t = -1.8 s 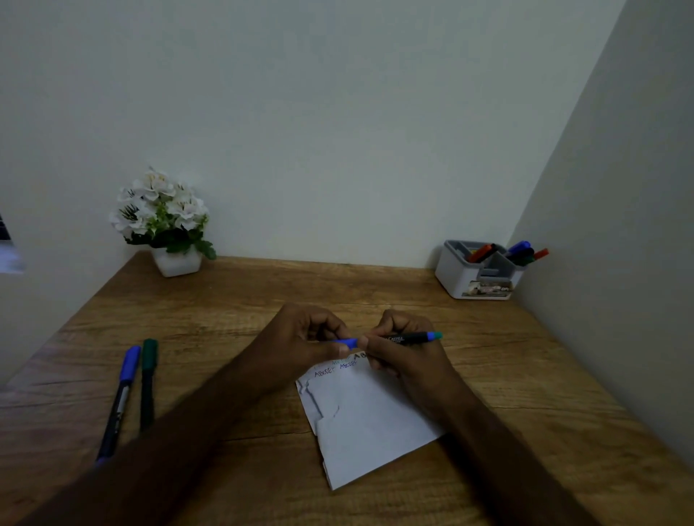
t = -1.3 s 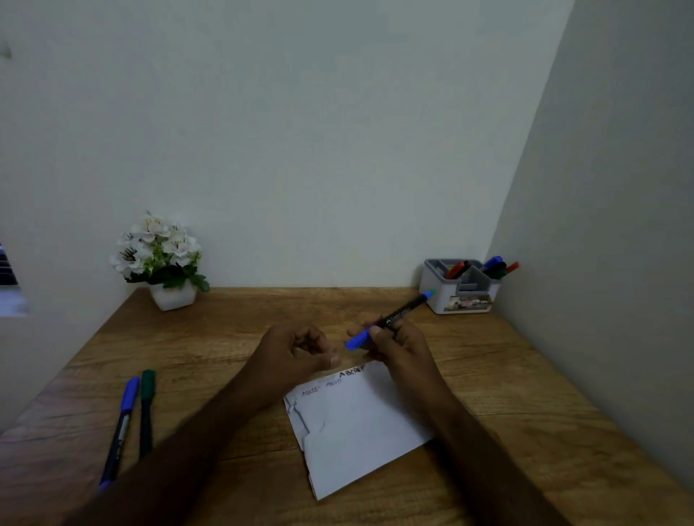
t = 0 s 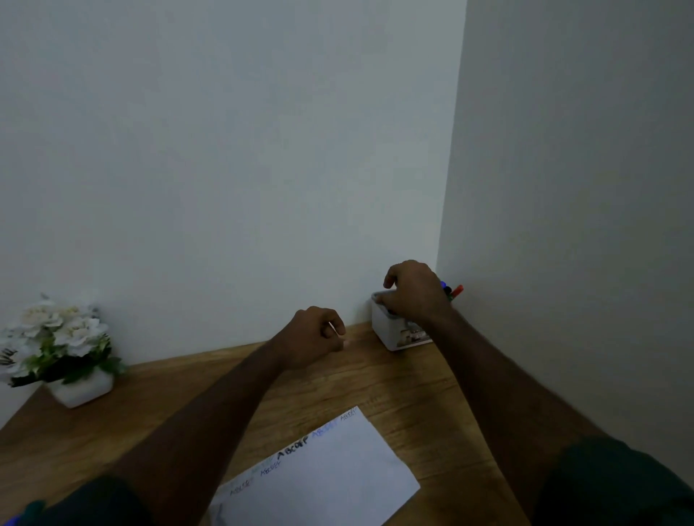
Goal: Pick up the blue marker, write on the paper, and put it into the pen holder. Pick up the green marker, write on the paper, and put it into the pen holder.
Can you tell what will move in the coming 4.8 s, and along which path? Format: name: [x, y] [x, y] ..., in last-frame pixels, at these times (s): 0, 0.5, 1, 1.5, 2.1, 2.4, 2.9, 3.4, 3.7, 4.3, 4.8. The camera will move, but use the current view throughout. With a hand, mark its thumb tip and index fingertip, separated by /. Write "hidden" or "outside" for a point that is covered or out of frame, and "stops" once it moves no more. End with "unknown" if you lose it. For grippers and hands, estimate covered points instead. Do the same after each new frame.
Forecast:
blue marker: [395, 297] [387, 309] stops
green marker: outside outside outside [77, 482] [268, 433] [285, 421] [327, 422] stops
green marker cap: outside outside outside [64, 472] [256, 432] [263, 422] [259, 446] [254, 460] stops
left hand: [345, 344]/[342, 336] [231, 391]/[225, 391] outside [27, 493]/[20, 491] [257, 438]/[264, 433] [249, 425]/[256, 421] [253, 449]/[249, 441] [264, 479]/[261, 426] [267, 475]/[261, 424] [264, 478]/[262, 424] [268, 473]/[260, 424]
right hand: [376, 295]/[389, 286] [238, 395]/[252, 394] outside [55, 501]/[80, 476] [258, 443]/[276, 436] [275, 422]/[270, 405] [289, 403]/[296, 413] [297, 444]/[300, 460] stops

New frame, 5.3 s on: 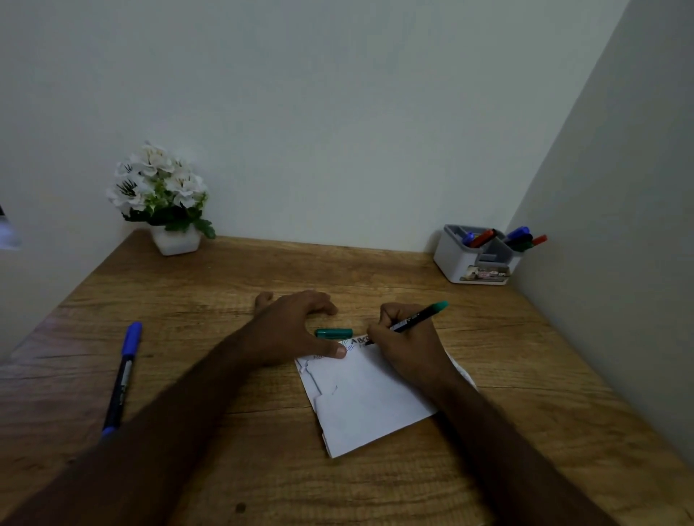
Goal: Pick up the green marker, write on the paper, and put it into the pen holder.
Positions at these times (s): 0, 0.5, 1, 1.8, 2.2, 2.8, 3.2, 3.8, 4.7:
green marker: [408, 323] [408, 323] [410, 323] [410, 322] [411, 321] [414, 320] [414, 320] [414, 320] [426, 313]
left hand: [347, 345]/[336, 308] [348, 345]/[336, 307] [347, 346]/[336, 308] [348, 347]/[337, 309] [348, 345]/[337, 307] [348, 345]/[337, 307] [349, 347]/[337, 308] [348, 346]/[336, 307] [340, 329]/[341, 321]
right hand: [372, 329]/[384, 339] [372, 330]/[387, 341] [374, 328]/[389, 338] [374, 327]/[388, 338] [377, 325]/[393, 334] [378, 325]/[392, 335] [378, 326]/[392, 336] [378, 325]/[395, 335] [390, 310]/[391, 320]

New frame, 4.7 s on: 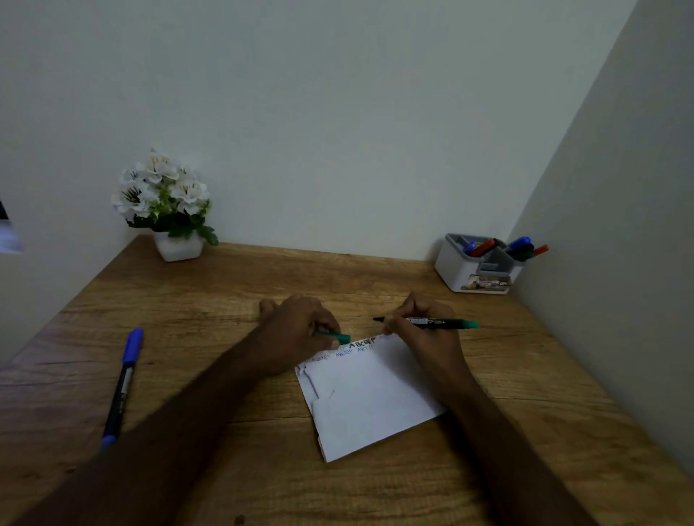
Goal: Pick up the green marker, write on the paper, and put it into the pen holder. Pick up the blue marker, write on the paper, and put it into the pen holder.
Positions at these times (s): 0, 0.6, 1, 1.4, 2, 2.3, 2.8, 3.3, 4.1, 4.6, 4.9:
green marker: [427, 322] [422, 320] [407, 321] [405, 319] [395, 285] [382, 286] [477, 220] [492, 226] [476, 238] stops
green marker cap: [336, 337] [344, 316] [359, 325] [361, 324] [366, 311] [419, 271] [505, 207] [501, 216] [476, 238] stops
left hand: [342, 337]/[342, 329] [344, 319]/[354, 313] [360, 326]/[369, 320] [359, 327]/[366, 323] [366, 328]/[364, 314] [360, 317]/[359, 309] [407, 261]/[409, 263] [434, 260]/[436, 262] [369, 270]/[371, 274] [142, 305]/[151, 306] [100, 321]/[111, 317]
right hand: [392, 319]/[393, 329] [391, 316]/[394, 328] [373, 318]/[385, 328] [370, 318]/[386, 327] [377, 305]/[368, 300] [397, 301]/[388, 288] [485, 210]/[491, 213] [485, 223]/[496, 218] [401, 248]/[399, 251] [181, 323]/[184, 330] [121, 358]/[146, 334]

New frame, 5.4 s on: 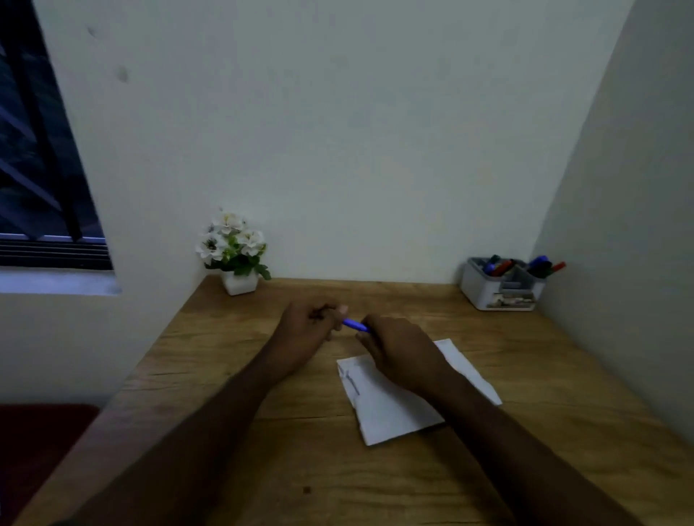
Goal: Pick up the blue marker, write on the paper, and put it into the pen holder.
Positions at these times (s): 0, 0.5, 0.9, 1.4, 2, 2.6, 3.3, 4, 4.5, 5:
blue marker: [369, 330] [421, 328] [448, 314] [457, 310] [461, 334] [449, 337] [440, 338] stops
blue marker cap: [355, 324] [388, 331] [377, 315] [377, 323] [382, 350] [378, 355] stops
left hand: [342, 309]/[344, 322] [399, 333]/[398, 327] [376, 317]/[379, 325] [376, 325]/[379, 325] [387, 350]/[383, 345] [392, 360]/[386, 339] stops
right hand: [359, 330]/[363, 333] [399, 339]/[397, 335] [427, 311]/[423, 315] [455, 301]/[442, 306] [438, 314]/[419, 338] [420, 346]/[426, 357] [414, 345]/[425, 355] [414, 345]/[428, 357] stops

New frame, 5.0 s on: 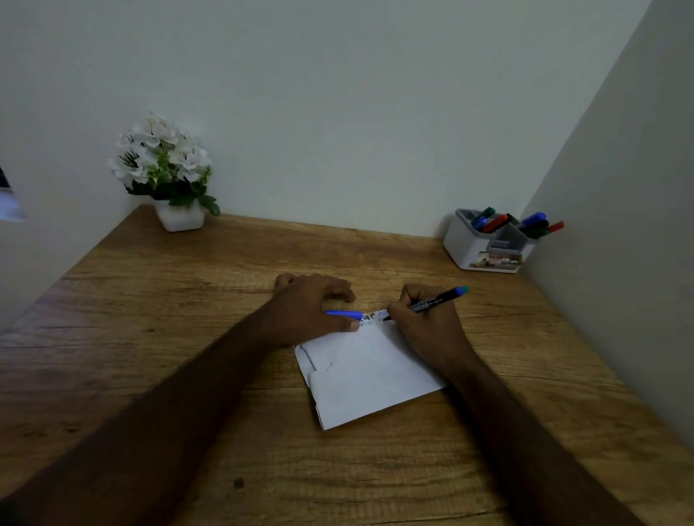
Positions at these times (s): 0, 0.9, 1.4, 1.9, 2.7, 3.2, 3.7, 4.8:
blue marker: [427, 304] [430, 302] [434, 301] [434, 301] [450, 295] [444, 300] stops
right hand: [392, 306]/[406, 320] [396, 305]/[405, 315] [399, 303]/[409, 312] [398, 303]/[408, 313] [413, 291]/[414, 304] [409, 304]/[418, 314] stops

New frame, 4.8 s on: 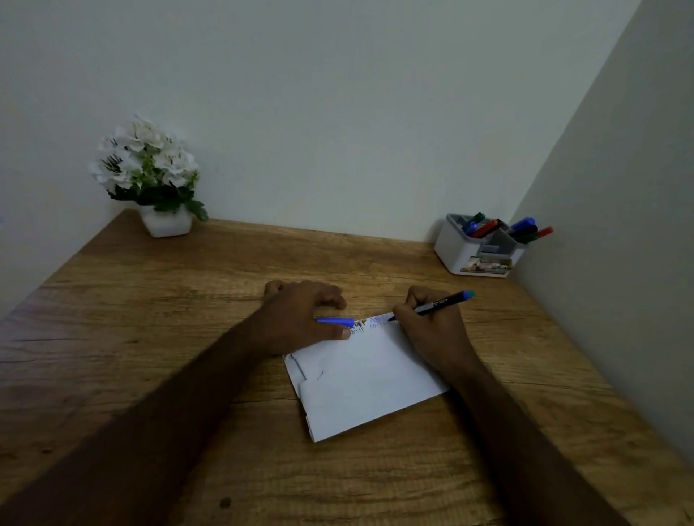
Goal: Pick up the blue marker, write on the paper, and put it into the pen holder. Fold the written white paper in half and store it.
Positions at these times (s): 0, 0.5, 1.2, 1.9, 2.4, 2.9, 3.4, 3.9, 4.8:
blue marker: [432, 307] [443, 306] [426, 308] [395, 309] [421, 268] [518, 205] [510, 204] [490, 222] [490, 222]
white paper with writing: [364, 373] [364, 373] [364, 373] [364, 373] [364, 373] [364, 373] [364, 373] [364, 373] [356, 353]
blue marker cap: [336, 322] [330, 312] [353, 302] [350, 311] [410, 309] [546, 198] [525, 192] [492, 221] [492, 221]
left hand: [353, 328]/[347, 301] [348, 316]/[346, 307] [362, 306]/[373, 295] [368, 317]/[369, 311] [372, 303]/[362, 292] [434, 249]/[423, 247] [448, 242]/[444, 242] [438, 243]/[433, 242] [359, 347]/[337, 326]
right hand: [398, 310]/[409, 322] [407, 299]/[411, 306] [397, 304]/[397, 309] [366, 310]/[374, 314] [413, 277]/[399, 268] [516, 204]/[521, 202] [502, 198]/[506, 201] [491, 194]/[491, 204] [409, 313]/[406, 323]

